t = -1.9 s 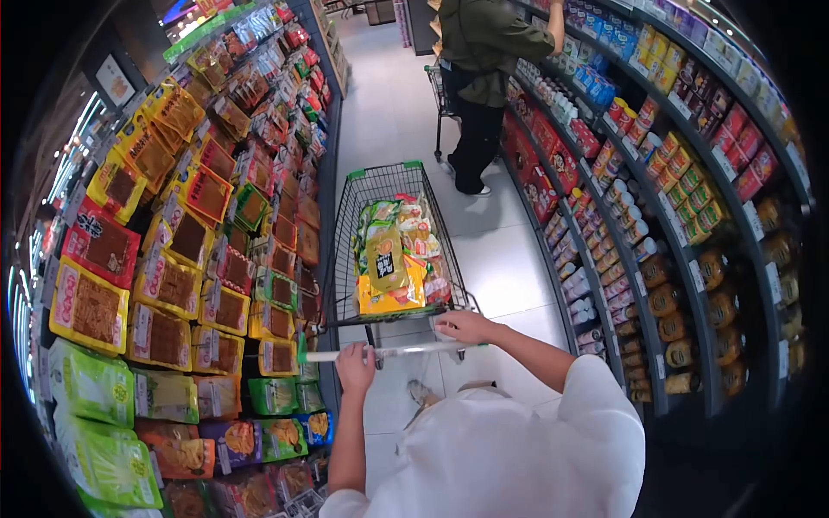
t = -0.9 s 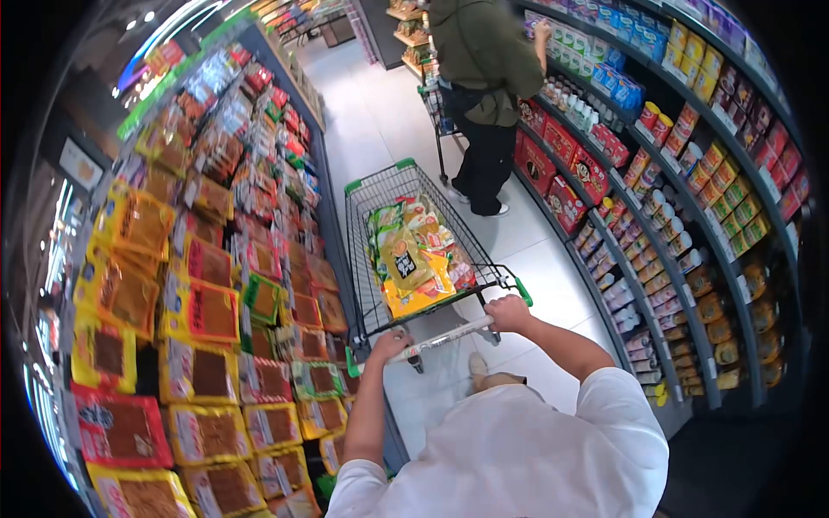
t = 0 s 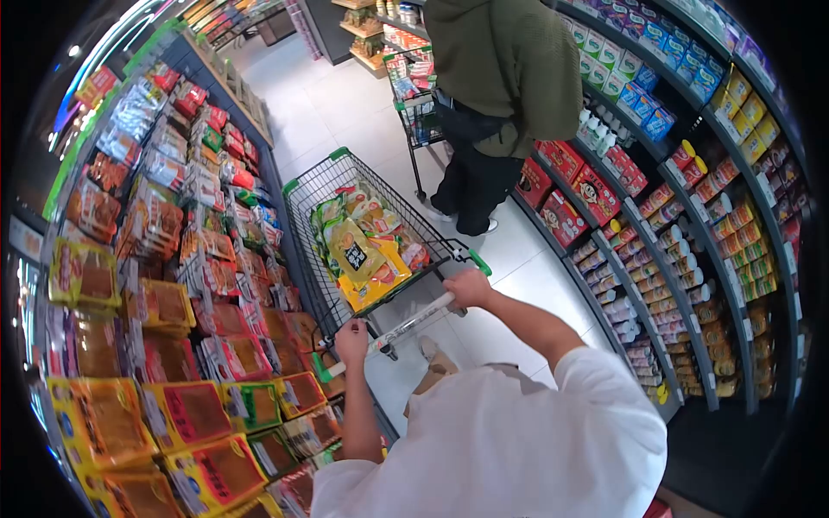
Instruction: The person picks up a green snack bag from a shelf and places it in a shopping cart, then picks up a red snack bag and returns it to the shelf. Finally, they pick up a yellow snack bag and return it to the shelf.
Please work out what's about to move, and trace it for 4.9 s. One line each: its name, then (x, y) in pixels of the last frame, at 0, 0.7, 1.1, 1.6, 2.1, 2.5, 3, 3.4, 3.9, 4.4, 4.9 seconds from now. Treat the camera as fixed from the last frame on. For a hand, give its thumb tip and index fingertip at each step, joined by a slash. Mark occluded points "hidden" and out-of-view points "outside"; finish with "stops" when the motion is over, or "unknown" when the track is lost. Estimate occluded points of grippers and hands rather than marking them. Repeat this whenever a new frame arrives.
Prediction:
wire shopping cart with green trim: (365, 243) (331, 173) (314, 147) (307, 129) (298, 113) (290, 106) (292, 92) (290, 86) (282, 86) stops
gold-green seaweed snack bag: (354, 253) (354, 253) (354, 253) (354, 253) (354, 253) (354, 253) (354, 253) (354, 253) (354, 253) (354, 253) (282, 91)
left hand: (362, 323)/(359, 325) (307, 218)/(306, 223) (298, 187)/(297, 194) (294, 153)/(293, 160) (288, 125)/(287, 133) (275, 116)/(274, 122) (279, 104)/(277, 111) (279, 97)/(279, 105) (273, 87)/(278, 92) (267, 84)/(272, 87) (264, 89)/(269, 91)
right hand: (455, 302)/(456, 292) (386, 199)/(386, 193) (365, 156)/(365, 153) (350, 130)/(349, 125) (331, 104)/(331, 100) (317, 94)/(315, 92) (315, 81)/(314, 79) (312, 75)/(310, 73) (297, 71)/(296, 67) (284, 76)/(287, 75) (287, 92)/(292, 90)

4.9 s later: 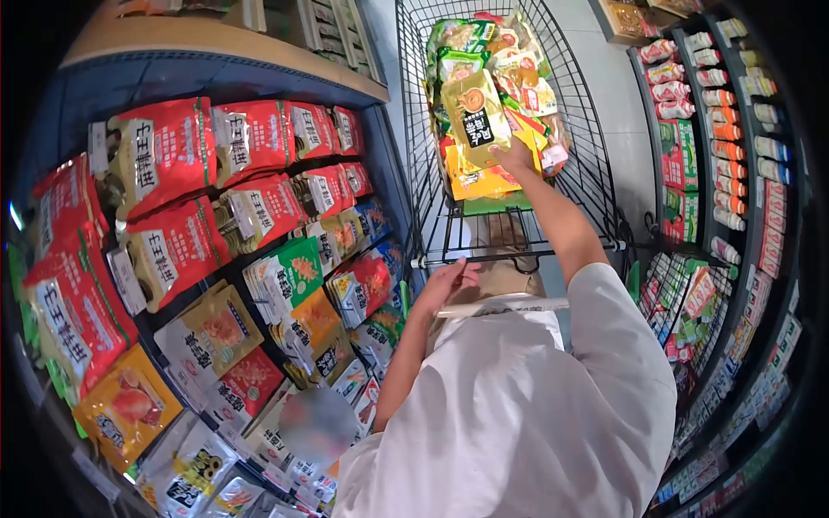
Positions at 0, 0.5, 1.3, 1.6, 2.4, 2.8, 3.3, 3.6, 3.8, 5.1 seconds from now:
wire shopping cart with green trim: (499, 123) (504, 83) (464, 86) stops
gold-green seaweed snack bag: (475, 122) (475, 92) (514, 194) (289, 311) (281, 335) (309, 317) (334, 293) (332, 325) (333, 349) (337, 392)
left hand: (462, 259)/(478, 268) (434, 210)/(448, 220) (378, 237)/(354, 218) (303, 310)/(287, 287) (289, 353)/(288, 339) (313, 345)/(316, 326) (378, 330)/(367, 320) (372, 358)/(363, 351) (379, 377)/(368, 371) (397, 421)/(390, 414)
right hand: (495, 150)/(509, 145) (502, 116)/(506, 115) (464, 167)/(474, 139) (248, 329)/(241, 311) (302, 342)/(298, 322) (350, 327)/(340, 308) (377, 307)/(368, 294) (372, 332)/(364, 319) (372, 355)/(364, 343) (370, 394)/(366, 384)

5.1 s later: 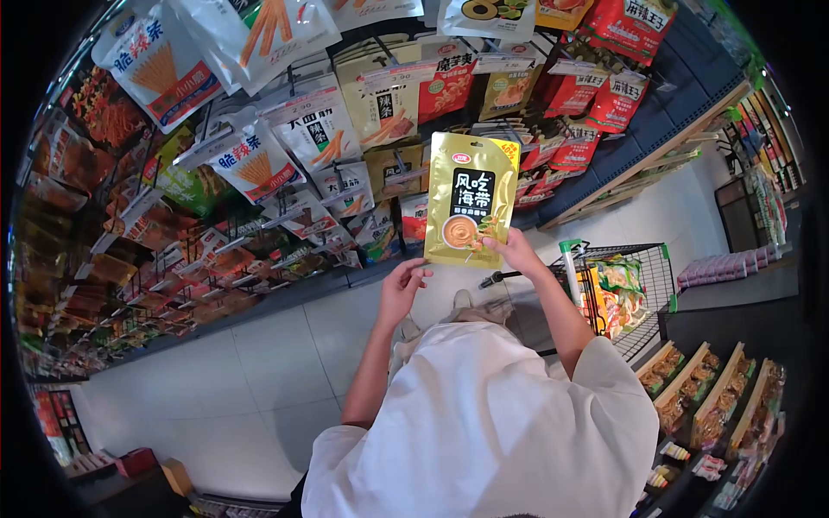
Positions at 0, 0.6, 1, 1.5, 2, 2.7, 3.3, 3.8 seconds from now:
gold-green seaweed snack bag: (470, 201) (509, 211) (497, 243) (514, 241) (457, 241) (421, 220) (414, 196) (398, 183)
left hand: (422, 272)/(424, 262) (429, 260)/(431, 259) (472, 255)/(472, 251) (486, 247)/(466, 230) (424, 250)/(408, 247) (411, 226)/(407, 227) (401, 197)/(400, 200) (382, 188)/(384, 189)
right hand: (485, 241)/(483, 235) (535, 246)/(537, 237) (533, 262)/(529, 252) (549, 256)/(545, 247) (494, 248)/(493, 244) (439, 221)/(437, 217) (426, 190)/(425, 192) (418, 177)/(415, 175)

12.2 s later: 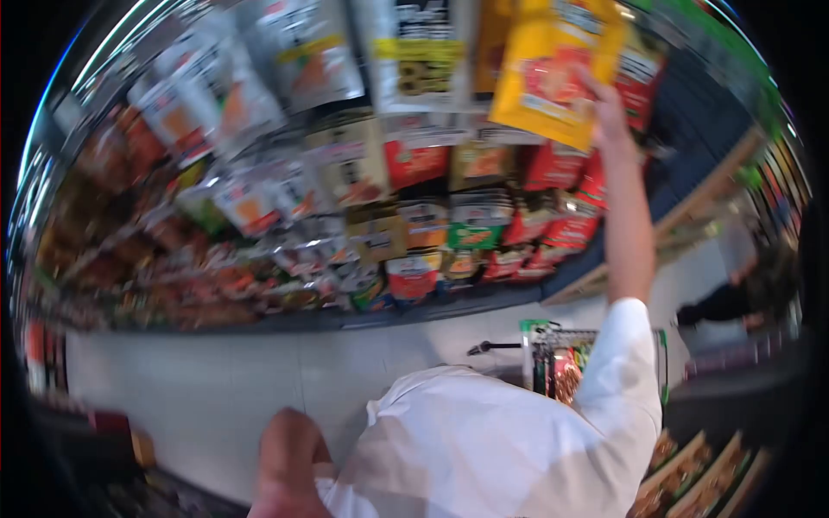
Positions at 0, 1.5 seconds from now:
yellow snack bag: (557, 67) (543, 53)
left hand: outside (347, 367)/(346, 361)
right hand: (584, 75)/(571, 63) (560, 70)/(559, 72)

